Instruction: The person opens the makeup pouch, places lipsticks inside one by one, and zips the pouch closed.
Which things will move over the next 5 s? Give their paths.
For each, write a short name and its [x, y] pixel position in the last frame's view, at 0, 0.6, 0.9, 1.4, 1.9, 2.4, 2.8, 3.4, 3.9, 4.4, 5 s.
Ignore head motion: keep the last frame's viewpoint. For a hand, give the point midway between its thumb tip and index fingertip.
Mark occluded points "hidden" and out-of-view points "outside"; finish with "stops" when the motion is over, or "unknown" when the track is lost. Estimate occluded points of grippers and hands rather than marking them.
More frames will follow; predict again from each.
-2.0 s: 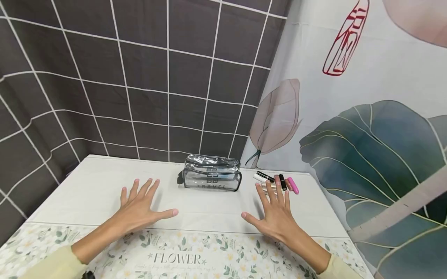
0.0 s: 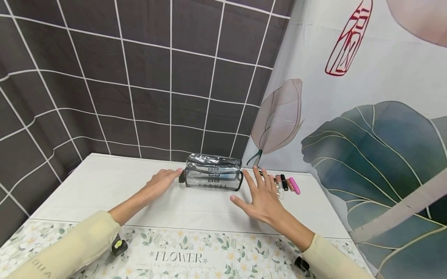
left hand: [181, 171] [183, 172] [184, 171] [180, 175] [189, 182] [193, 181] [192, 181] [194, 173] [194, 165] [194, 161] [197, 160]
right hand: [241, 183] [239, 179] [240, 176] [240, 176] [234, 170] [230, 169] [233, 167] stops

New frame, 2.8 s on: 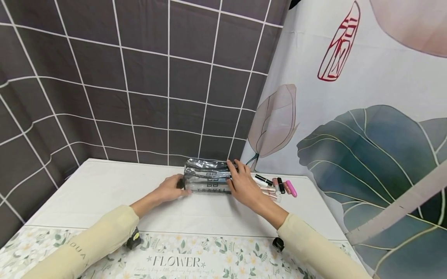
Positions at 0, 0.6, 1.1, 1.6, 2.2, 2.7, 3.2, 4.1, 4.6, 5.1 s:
left hand: [190, 185] [192, 177] [191, 169] [191, 165] [194, 164] [196, 160] [198, 159] [201, 159] stops
right hand: [230, 170] [232, 169] [233, 168] [232, 170] [231, 170] [230, 173] [231, 153] [207, 153] [209, 154] [213, 151]

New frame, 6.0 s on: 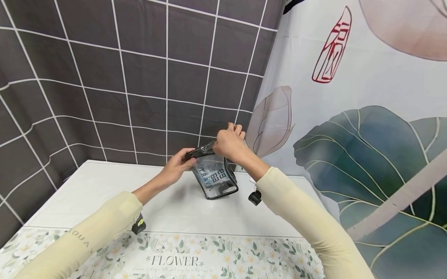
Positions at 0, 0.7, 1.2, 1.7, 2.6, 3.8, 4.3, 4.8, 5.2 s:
clear makeup pouch with black trim: [213, 172] [212, 171] [209, 170] [207, 169] [204, 172] [210, 177] stops
left hand: [198, 156] [196, 156] [190, 156] [182, 164] [179, 172] [189, 182] [189, 188] [189, 183] [188, 176]
right hand: [222, 148] [232, 150] [235, 162] [245, 173] [241, 182] [246, 186] [244, 184] stops

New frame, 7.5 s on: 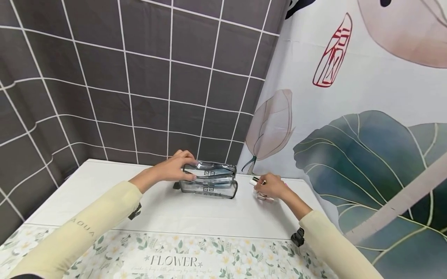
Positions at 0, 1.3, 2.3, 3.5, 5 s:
bright pink lipstick: hidden hidden [288, 190] [289, 186] [257, 171]
right hand: [260, 189] [287, 192] [298, 198] [298, 196] [267, 177]

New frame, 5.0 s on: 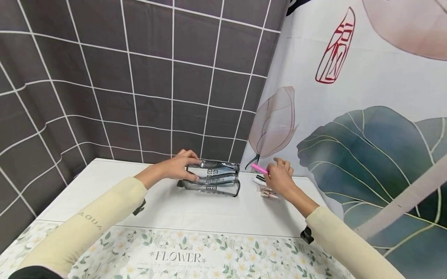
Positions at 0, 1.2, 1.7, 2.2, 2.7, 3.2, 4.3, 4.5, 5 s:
bright pink lipstick: [260, 169] [241, 166] [235, 167] [224, 167] [218, 170] [220, 179] [225, 186] stops
right hand: [270, 175] [249, 169] [243, 169] [233, 169] [227, 171] [224, 173] [247, 168] [254, 170] [263, 171]

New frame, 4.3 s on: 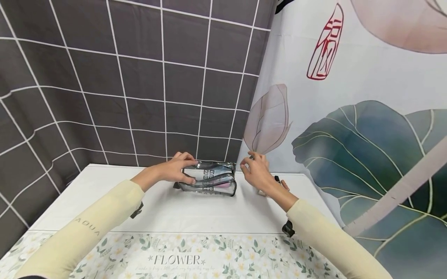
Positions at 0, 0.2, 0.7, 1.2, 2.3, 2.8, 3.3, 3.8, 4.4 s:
right hand: [243, 167] [250, 168] [259, 170] [267, 172] [288, 184] stops

